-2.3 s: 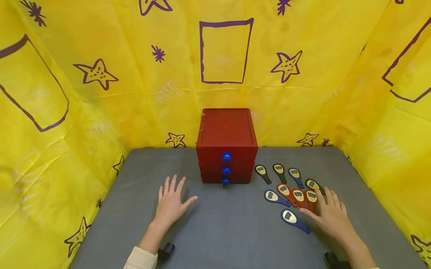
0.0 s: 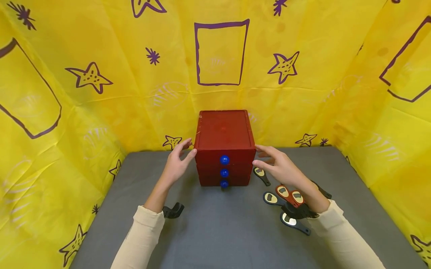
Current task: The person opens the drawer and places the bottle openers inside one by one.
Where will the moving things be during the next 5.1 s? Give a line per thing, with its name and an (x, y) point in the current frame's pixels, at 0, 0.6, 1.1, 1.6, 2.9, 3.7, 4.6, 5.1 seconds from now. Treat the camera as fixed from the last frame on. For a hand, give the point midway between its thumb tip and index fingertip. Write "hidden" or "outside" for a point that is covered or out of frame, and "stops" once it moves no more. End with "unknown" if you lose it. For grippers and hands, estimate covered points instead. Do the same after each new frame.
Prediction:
red top drawer with blue knob: (225, 156) (225, 156) (225, 156) (225, 157) (225, 178) stops
right hand: (253, 154) (244, 155) (224, 164) (220, 166) (220, 207) (228, 206) (301, 174) (320, 188)

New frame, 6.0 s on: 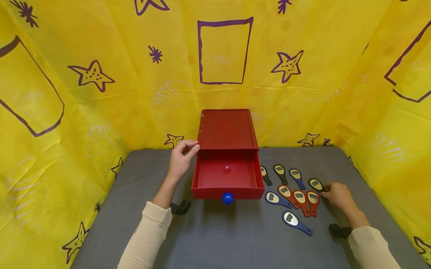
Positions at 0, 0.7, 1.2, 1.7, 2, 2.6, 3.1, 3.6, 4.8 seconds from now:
black bottle opener: (320, 187) (317, 170) (303, 143) (272, 136) (250, 139) (219, 165) (216, 178) stops
right hand: (324, 192) (320, 174) (307, 148) (276, 141) (255, 144) (220, 169) (215, 179) (252, 158) (315, 200)

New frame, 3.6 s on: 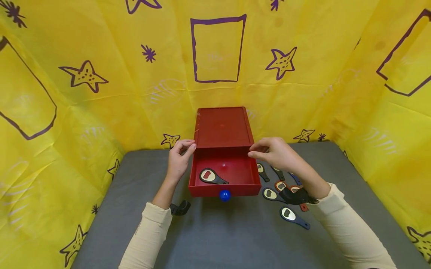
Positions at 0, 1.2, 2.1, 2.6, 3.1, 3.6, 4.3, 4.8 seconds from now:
red bottle opener: (309, 197) (309, 197) (312, 194) (314, 194) (316, 191) (307, 175) (282, 146) (255, 143)
right hand: (248, 155) (311, 195) (315, 200) (317, 202) (318, 195) (309, 178) (284, 150) (257, 148)

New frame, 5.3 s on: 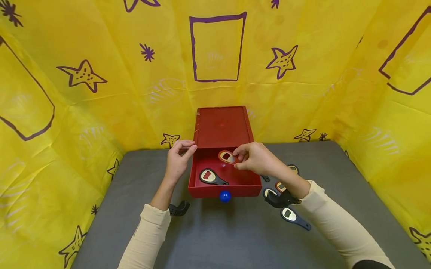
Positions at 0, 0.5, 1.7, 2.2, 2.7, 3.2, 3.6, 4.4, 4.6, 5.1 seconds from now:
red bottle opener: (230, 158) (225, 168) (223, 172) stops
red bottle opener: (299, 197) (299, 197) (299, 197) (299, 197) (299, 197) (299, 196) (299, 194) (301, 193) (302, 190) (299, 177)
right hand: (233, 163) (223, 171) (284, 157) (294, 178) (304, 195) (303, 200) (301, 204) (305, 199) (305, 196) (302, 182)

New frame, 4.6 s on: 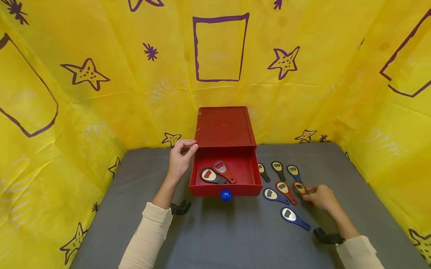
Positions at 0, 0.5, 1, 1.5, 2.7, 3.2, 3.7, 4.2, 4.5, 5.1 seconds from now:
red bottle opener: (302, 190) (300, 177) (295, 160) (280, 147) (241, 158) (240, 160) (241, 166) stops
right hand: (305, 197) (302, 182) (297, 164) (283, 152) (244, 162) (241, 165) (239, 164) (244, 163) (248, 162) (252, 169)

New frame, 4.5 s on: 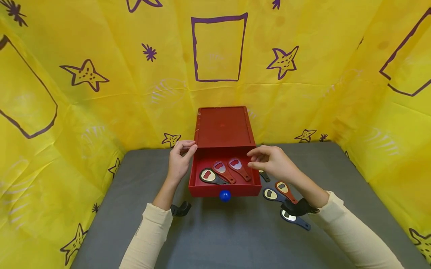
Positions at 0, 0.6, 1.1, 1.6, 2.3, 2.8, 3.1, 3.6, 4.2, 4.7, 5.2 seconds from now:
red top drawer with blue knob: (225, 175) (225, 175) (225, 175) (225, 175) (224, 175) (224, 171) (225, 165) (225, 154) stops
right hand: (247, 162) (251, 169) (242, 193) (229, 214) (219, 202) (221, 191) (221, 179) (220, 163) (220, 161) (223, 168) (222, 175)

